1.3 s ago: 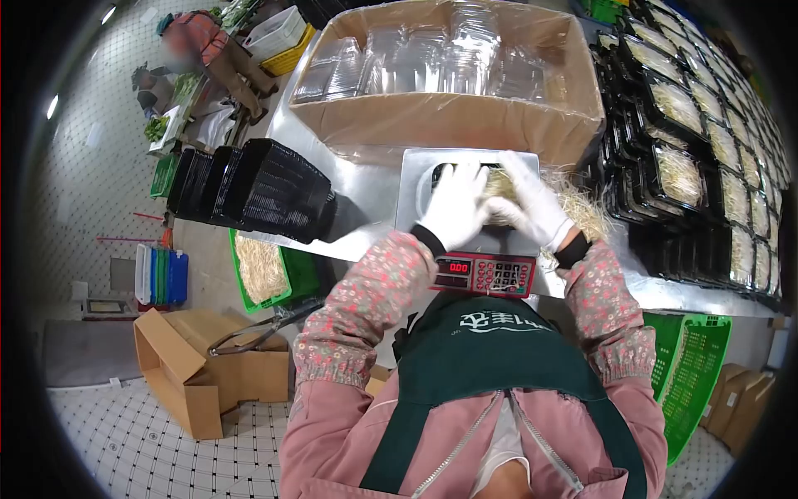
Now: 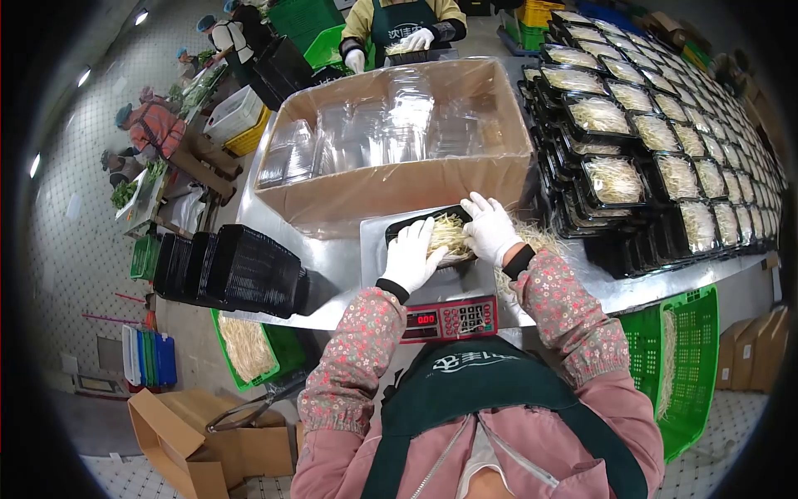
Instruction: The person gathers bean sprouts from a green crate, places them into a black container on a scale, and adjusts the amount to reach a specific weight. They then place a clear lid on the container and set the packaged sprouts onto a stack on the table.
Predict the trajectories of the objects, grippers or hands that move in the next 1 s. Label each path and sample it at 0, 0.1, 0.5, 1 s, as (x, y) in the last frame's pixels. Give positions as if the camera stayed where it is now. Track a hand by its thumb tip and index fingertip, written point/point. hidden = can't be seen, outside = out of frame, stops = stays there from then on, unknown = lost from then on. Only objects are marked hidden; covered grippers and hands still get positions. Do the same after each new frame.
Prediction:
small pinch of bean sprouts: (465, 232) (474, 229) (508, 220) hidden
left hand: (442, 252)/(429, 219) (443, 252)/(430, 219) (430, 235)/(423, 213) (429, 229)/(430, 213)
right hand: (469, 242)/(470, 234) (479, 235)/(479, 228) (513, 227)/(511, 210) (516, 206)/(518, 197)

